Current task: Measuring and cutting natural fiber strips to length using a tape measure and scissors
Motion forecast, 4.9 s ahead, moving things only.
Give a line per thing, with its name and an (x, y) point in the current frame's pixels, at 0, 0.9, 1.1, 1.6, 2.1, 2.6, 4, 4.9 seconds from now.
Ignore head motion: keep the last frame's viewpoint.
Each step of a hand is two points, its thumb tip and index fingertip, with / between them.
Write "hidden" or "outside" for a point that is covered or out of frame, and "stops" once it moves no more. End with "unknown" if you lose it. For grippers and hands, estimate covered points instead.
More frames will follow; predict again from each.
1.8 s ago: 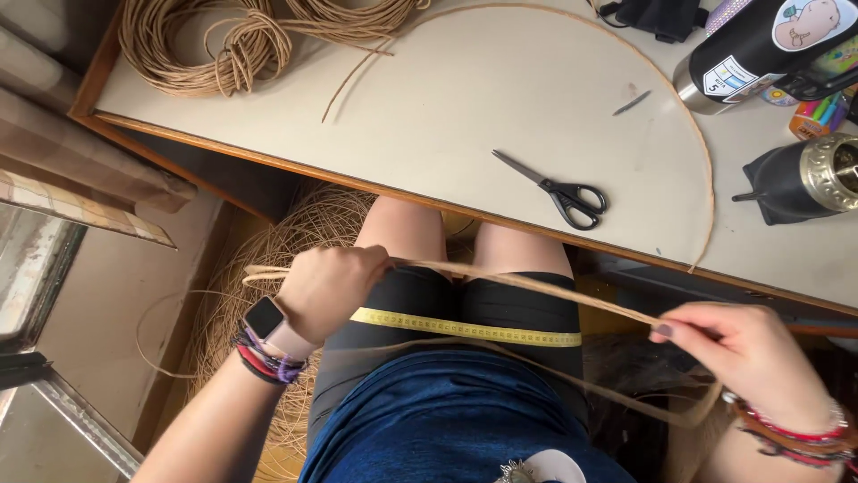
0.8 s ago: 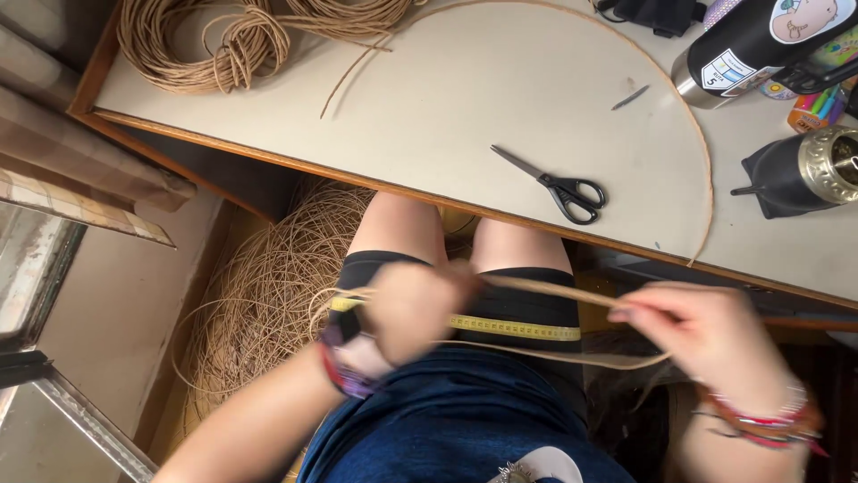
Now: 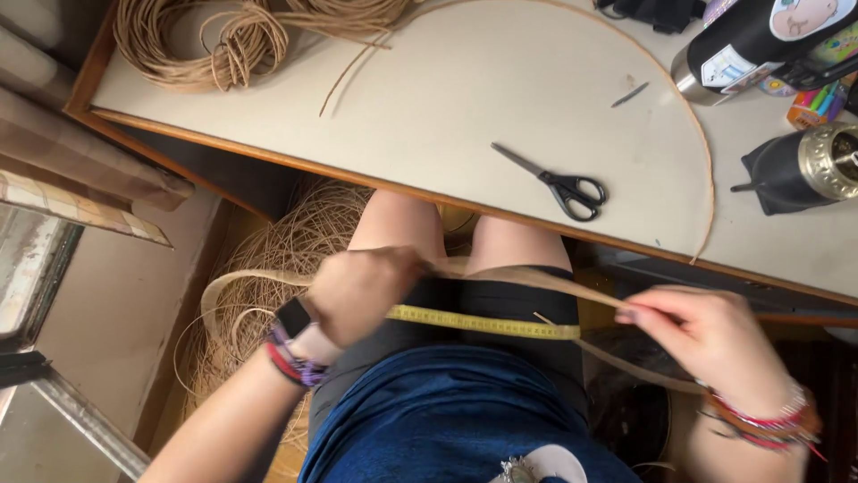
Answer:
black-handled scissors: (552, 181) (552, 181) (552, 181) (552, 181) (538, 210) (528, 304) (558, 186) (558, 186)
bunch of tan fiber strips: (503, 274) (527, 303) (513, 288) (520, 283) (441, 262) (462, 271) (486, 222) (447, 221)
left hand: (430, 276)/(418, 266) (498, 309)/(495, 307) (439, 287)/(441, 282) (508, 296)/(501, 294) (448, 267)/(447, 284) (465, 274)/(466, 291) (490, 213)/(514, 225) (335, 151)/(346, 154)
right hand: (629, 315)/(616, 316) (570, 310)/(558, 315) (615, 314)/(600, 318) (568, 256)/(555, 246) (563, 243)/(558, 200) (527, 350)/(506, 321) (518, 255)/(504, 255) (580, 293)/(576, 310)

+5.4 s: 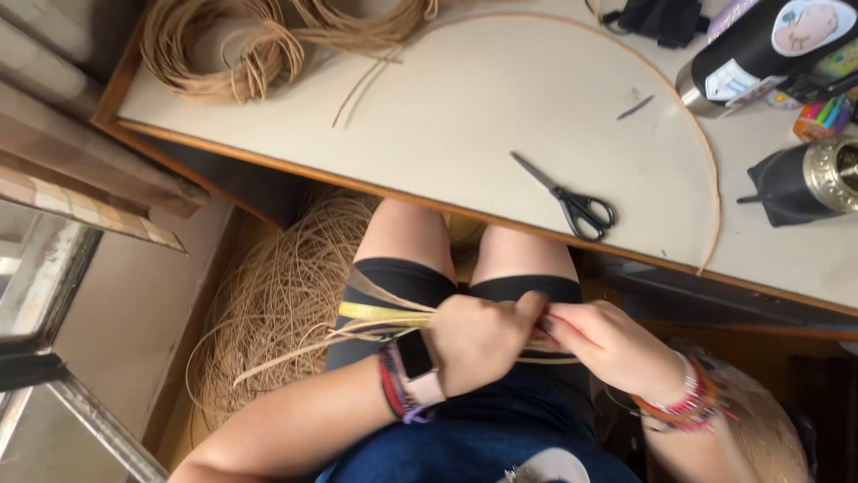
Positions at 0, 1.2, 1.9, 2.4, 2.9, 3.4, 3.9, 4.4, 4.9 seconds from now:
bunch of tan fiber strips: (483, 322) (503, 329) (533, 318) (506, 320) (501, 280) (501, 271) (515, 274) (523, 299) (501, 327)
left hand: (533, 318)/(529, 300) (531, 326)/(525, 307) (531, 319)/(501, 320) (538, 346)/(537, 276) (455, 293)/(431, 256) (416, 267)/(398, 269) (443, 219)/(426, 224) (493, 299)/(482, 315) (544, 344)/(526, 297)
right hand: (554, 322)/(565, 339) (551, 328)/(560, 333) (576, 330)/(585, 333) (572, 323)/(571, 322) (623, 323)/(619, 330) (653, 316)/(658, 334) (658, 320)/(657, 334) (603, 320)/(601, 325) (568, 330)/(587, 338)

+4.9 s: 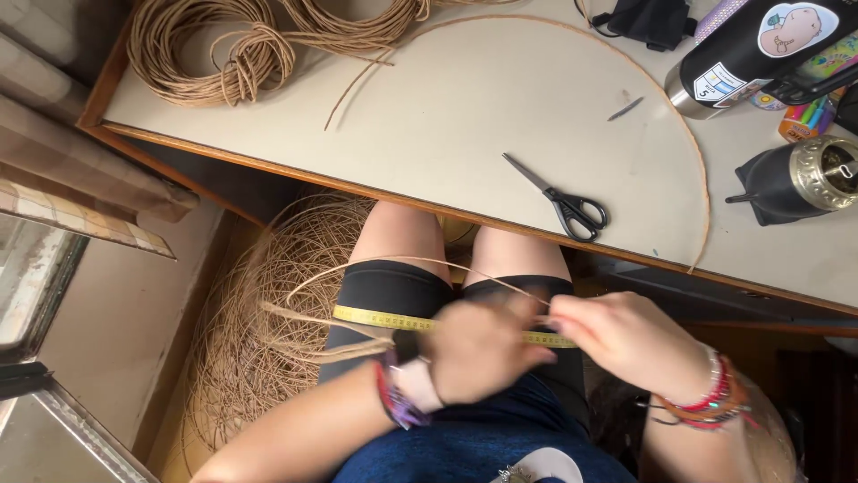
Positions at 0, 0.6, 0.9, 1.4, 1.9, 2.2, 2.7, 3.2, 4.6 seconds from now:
black-handled scissors: (558, 197) (558, 197) (558, 197) (558, 197) (558, 197) (558, 197) (558, 197) (553, 226) (562, 197)
bunch of tan fiber strips: (496, 326) (495, 329) (502, 273) (502, 279) (515, 305) (495, 285) (525, 296) (447, 266) (484, 265)
left hand: (539, 343)/(521, 296) (534, 339)/(520, 293) (409, 274)/(388, 293) (440, 276)/(418, 302) (501, 311)/(485, 307) (408, 281)/(406, 284) (515, 303)/(508, 304) (448, 275)/(449, 294) (488, 273)/(488, 307)
right hand: (563, 329)/(581, 336) (555, 323)/(565, 328) (648, 308)/(646, 319) (621, 308)/(613, 310) (573, 312)/(572, 322) (615, 313)/(613, 329) (563, 272)/(550, 259) (573, 262)/(572, 226) (581, 225)/(580, 209)

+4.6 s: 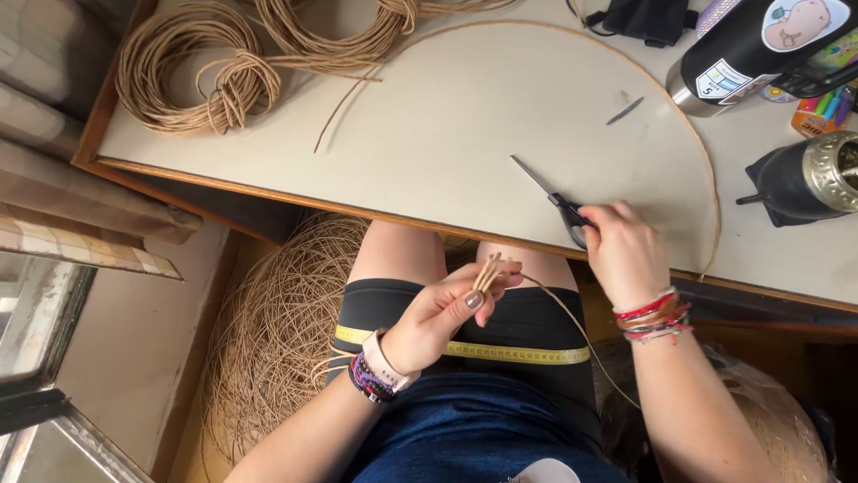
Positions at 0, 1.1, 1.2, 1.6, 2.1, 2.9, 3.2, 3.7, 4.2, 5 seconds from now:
bunch of tan fiber strips: (480, 286) (483, 277) (462, 260) (498, 316) (502, 276) (494, 277) (515, 341) (507, 326) (503, 283) (492, 323)
left hand: (484, 294)/(486, 329) (432, 190)/(456, 199) (357, 164)/(378, 171) (472, 321)/(455, 314) (379, 273)/(375, 274) (390, 287)/(382, 264) (526, 349)/(510, 340) (483, 312)/(475, 274) (384, 280)/(366, 278) (487, 317)/(460, 301)
right hand: (585, 232)/(583, 215) (502, 293)/(494, 325) (520, 306)/(528, 336) (562, 330)/(576, 356) (652, 326)/(665, 347) (655, 336)/(651, 334) (571, 351)/(589, 358) (577, 344)/(583, 353) (675, 336)/(693, 355) (584, 339)/(583, 340)

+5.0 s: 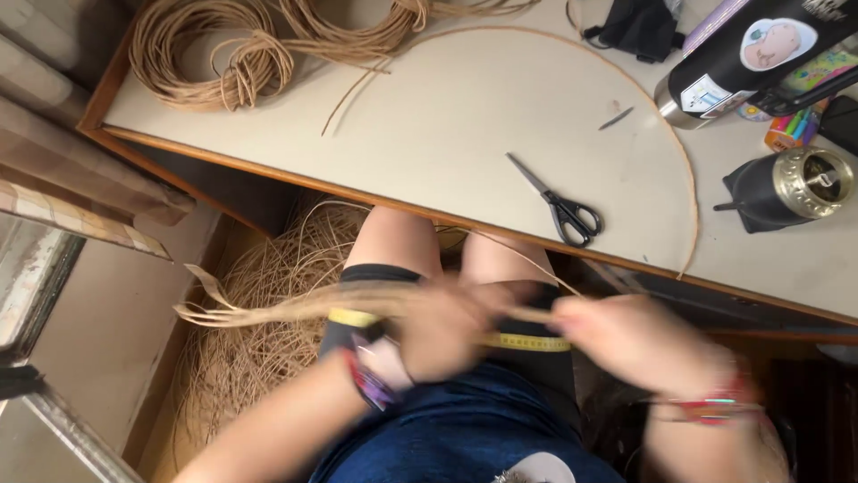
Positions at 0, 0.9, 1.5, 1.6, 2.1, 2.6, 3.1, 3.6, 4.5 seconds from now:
bunch of tan fiber strips: (489, 309) (513, 296) (498, 303) (499, 291) (506, 322) (484, 309) (469, 284) (463, 276) (488, 281)
left hand: (487, 301)/(461, 285) (496, 306)/(474, 305) (510, 315)/(482, 298) (485, 261)/(454, 261) (507, 328)/(479, 314) (485, 313)/(449, 283) (427, 293)/(422, 270) (405, 285)/(388, 284) (506, 285)/(491, 290)
right hand: (576, 327)/(574, 329) (566, 299)/(557, 301) (518, 306)/(533, 311) (562, 295)/(579, 304) (528, 316)/(547, 324) (565, 316)/(561, 321) (575, 308)/(575, 304) (582, 307)/(586, 316) (573, 249)/(565, 228)

